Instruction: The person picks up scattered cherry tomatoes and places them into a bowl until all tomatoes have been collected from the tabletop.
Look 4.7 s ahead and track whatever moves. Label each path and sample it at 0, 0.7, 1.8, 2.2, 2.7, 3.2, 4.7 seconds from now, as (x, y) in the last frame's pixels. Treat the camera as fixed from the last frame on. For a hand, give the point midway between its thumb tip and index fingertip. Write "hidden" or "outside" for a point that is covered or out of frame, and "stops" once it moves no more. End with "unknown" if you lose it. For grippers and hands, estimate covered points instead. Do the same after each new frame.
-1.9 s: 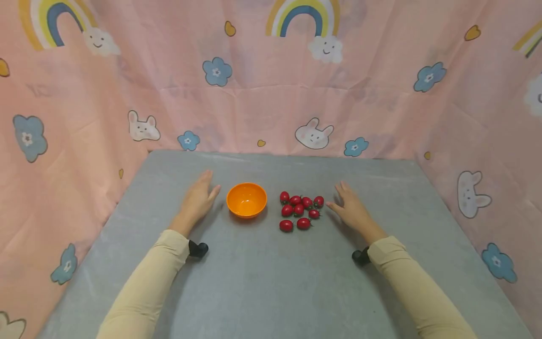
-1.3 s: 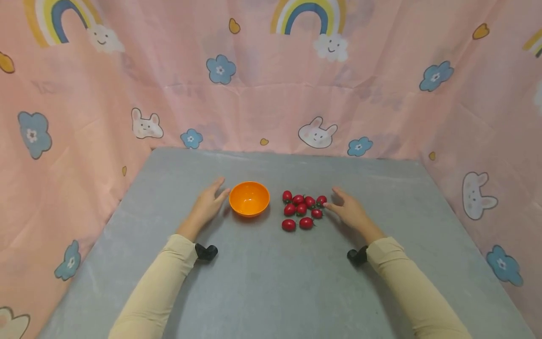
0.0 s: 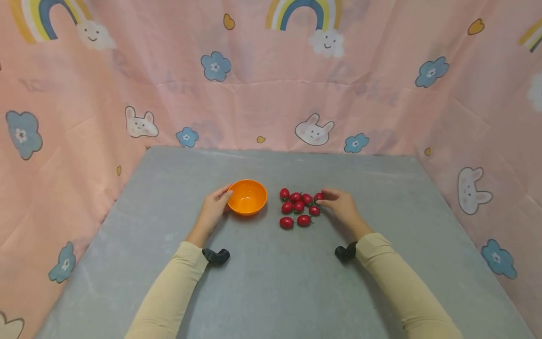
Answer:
red cherry tomato: (318, 198) (318, 198) (312, 191) (300, 190) (281, 188) (268, 187) (244, 191)
right hand: (327, 194) (326, 196) (318, 189) (307, 188) (289, 185) (275, 184) (250, 190)

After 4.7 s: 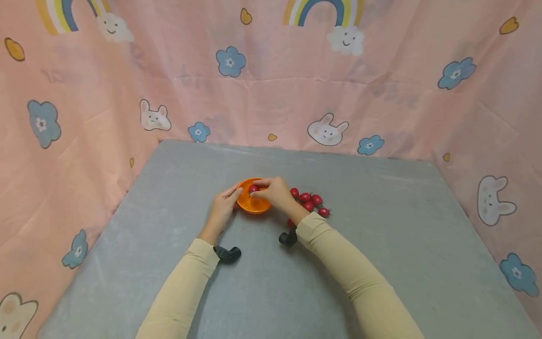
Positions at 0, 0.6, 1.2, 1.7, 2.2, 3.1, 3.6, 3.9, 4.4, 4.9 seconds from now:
right hand: (260, 189) (257, 195) (256, 196) (258, 192) (280, 186) (315, 185) (326, 189) (328, 192) (327, 194) (324, 196)

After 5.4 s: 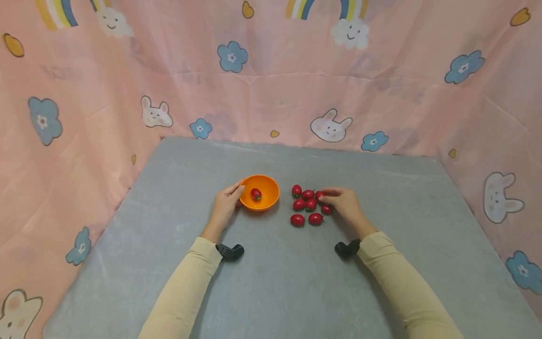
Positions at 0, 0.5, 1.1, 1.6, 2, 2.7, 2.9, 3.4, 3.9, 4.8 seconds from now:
red cherry tomato: (320, 196) (322, 189) (310, 186) (301, 183) (291, 180) (281, 178) (278, 178) (270, 180) (263, 183) (255, 189)
right hand: (328, 193) (329, 189) (318, 184) (309, 180) (300, 177) (289, 176) (286, 176) (277, 178) (271, 182) (263, 187)

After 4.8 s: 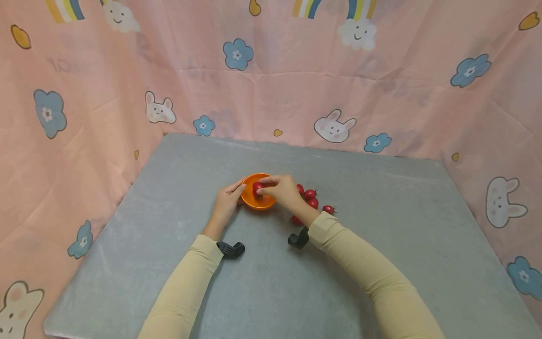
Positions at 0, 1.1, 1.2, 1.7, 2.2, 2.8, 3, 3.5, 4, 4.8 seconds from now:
red cherry tomato: (257, 187) (255, 195) (256, 195) (256, 198) (259, 201) stops
right hand: (266, 186) (263, 195) (263, 196) (263, 197) (268, 192) (292, 184) (300, 185) (314, 187) (322, 189) (332, 193)

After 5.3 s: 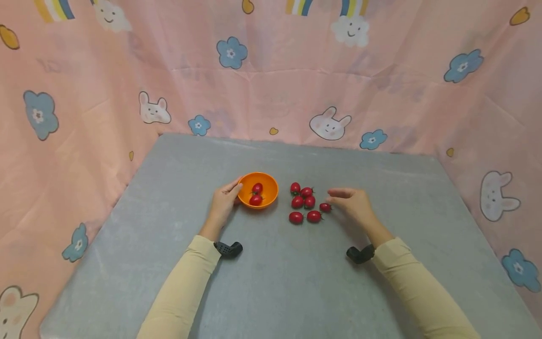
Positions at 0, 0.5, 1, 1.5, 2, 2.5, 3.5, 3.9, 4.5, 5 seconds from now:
small red cherry tomato: (325, 207) (325, 207) (325, 207) (324, 207) (325, 199) (315, 194) (293, 186) (284, 185) (278, 185) (270, 188)
right hand: (335, 195) (336, 197) (332, 200) (330, 203) (331, 197) (322, 191) (300, 184) (291, 182) (285, 182) (277, 185)

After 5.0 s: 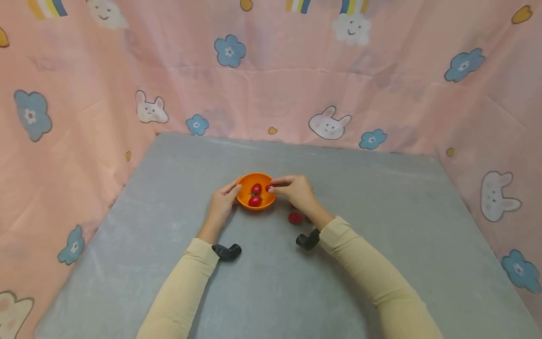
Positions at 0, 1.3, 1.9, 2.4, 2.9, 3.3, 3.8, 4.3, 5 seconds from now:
small red cherry tomato: (269, 188) (251, 192) stops
right hand: (276, 186) (258, 192) (255, 195) (271, 185) (296, 180) (308, 179) (312, 180) (314, 183) (311, 188)

